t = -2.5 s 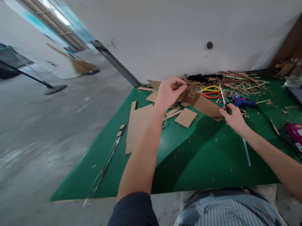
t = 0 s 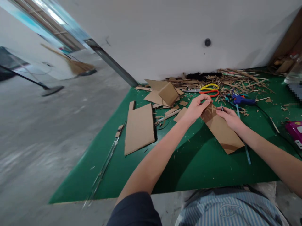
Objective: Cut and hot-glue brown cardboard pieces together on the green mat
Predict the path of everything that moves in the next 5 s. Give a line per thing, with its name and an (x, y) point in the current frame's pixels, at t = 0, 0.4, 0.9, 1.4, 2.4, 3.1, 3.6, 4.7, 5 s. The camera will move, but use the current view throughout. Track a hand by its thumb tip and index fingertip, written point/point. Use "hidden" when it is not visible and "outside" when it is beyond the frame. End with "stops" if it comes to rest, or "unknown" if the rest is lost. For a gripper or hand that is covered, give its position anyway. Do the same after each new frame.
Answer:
cardboard strip printed XL: (221, 128) (219, 128) (207, 101) (198, 110) (192, 114) (194, 119) (195, 121) (187, 111) (192, 104)
utility knife: (222, 109) (222, 110) (231, 100) (223, 104) (219, 101) (225, 102) (224, 101) (216, 115) (216, 115)
left hand: (211, 100)/(210, 103) (211, 101)/(209, 106) (190, 87)/(191, 86) (199, 94)/(199, 94) (201, 98)/(203, 99) (205, 104)/(204, 104) (207, 106)/(205, 108) (200, 103)/(201, 93) (198, 104)/(203, 95)
right hand: (215, 111)/(215, 112) (214, 112)/(214, 112) (222, 105)/(224, 105) (221, 105)/(217, 104) (223, 106)/(218, 103) (218, 104)/(219, 104) (217, 107)/(220, 107) (245, 104)/(242, 95) (244, 99)/(243, 90)

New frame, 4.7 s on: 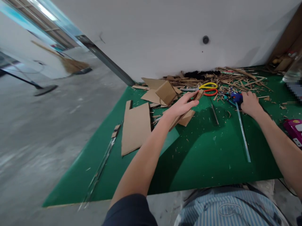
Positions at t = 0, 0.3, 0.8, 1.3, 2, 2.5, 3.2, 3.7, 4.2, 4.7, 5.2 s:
cardboard strip printed XL: (185, 110) (190, 103) (193, 101) (195, 101) (195, 113) (195, 115) (196, 115) (195, 115) (194, 118) (191, 118) (190, 120)
blue hot glue gun: (238, 98) (241, 94) (231, 106) (232, 104) (229, 103) (227, 105) (228, 105) (222, 107) (229, 101) (235, 96) (242, 98)
left hand: (199, 102)/(199, 91) (196, 103)/(202, 93) (196, 103)/(201, 95) (197, 104)/(203, 97) (209, 100)/(200, 83) (209, 100)/(199, 82) (209, 101)/(200, 83) (206, 101)/(198, 84) (206, 102)/(200, 85) (204, 99)/(201, 86) (204, 99)/(205, 87)
right hand: (243, 102)/(241, 93) (242, 98)/(242, 88) (223, 109)/(225, 110) (223, 108)/(225, 107) (218, 105)/(217, 106) (215, 108)/(215, 107) (216, 107)/(217, 105) (215, 112)/(218, 106) unknown

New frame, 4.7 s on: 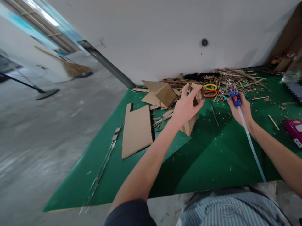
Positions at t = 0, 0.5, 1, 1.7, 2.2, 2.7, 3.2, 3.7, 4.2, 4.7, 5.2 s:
cardboard strip printed XL: (192, 120) (190, 122) (187, 124) (195, 107) (192, 103) (204, 92) (199, 105) (196, 106) (199, 107) (194, 110) (193, 110)
utility knife: (214, 116) (214, 116) (214, 116) (214, 113) (222, 97) (229, 94) (224, 96) (217, 102) stops
blue hot glue gun: (235, 97) (242, 99) stops
left hand: (203, 101)/(201, 87) (204, 101)/(205, 89) (202, 100)/(204, 89) (194, 88)/(188, 89) (183, 85)/(182, 89) (194, 99)/(189, 96) (191, 105)/(187, 89) (191, 106)/(191, 106) (201, 105)/(198, 105) (206, 101)/(205, 101) (206, 101)/(205, 101)
right hand: (228, 101)/(231, 96) (246, 103)/(248, 96) (246, 103)/(248, 93) (216, 118)/(216, 115) (221, 104)/(221, 104) (223, 97)/(229, 97) (218, 103)/(219, 105) (221, 113)/(220, 98) (224, 118)/(215, 100) (222, 113)/(215, 98) (223, 113)/(215, 98)

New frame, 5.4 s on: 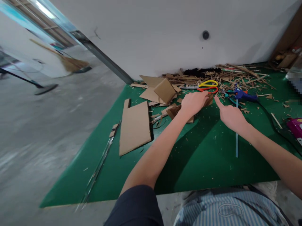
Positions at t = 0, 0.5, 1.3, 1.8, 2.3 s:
utility knife: (217, 97) (217, 98) (219, 95) (219, 96) (225, 94)
left hand: (207, 98)/(205, 98) (207, 99)/(206, 99) (205, 100)/(202, 96) (199, 102)/(200, 100) (205, 104)/(202, 105)
right hand: (223, 111)/(216, 96) (222, 111)/(216, 96) (225, 111)/(219, 95) (221, 109)/(220, 94) (220, 100)/(221, 94)

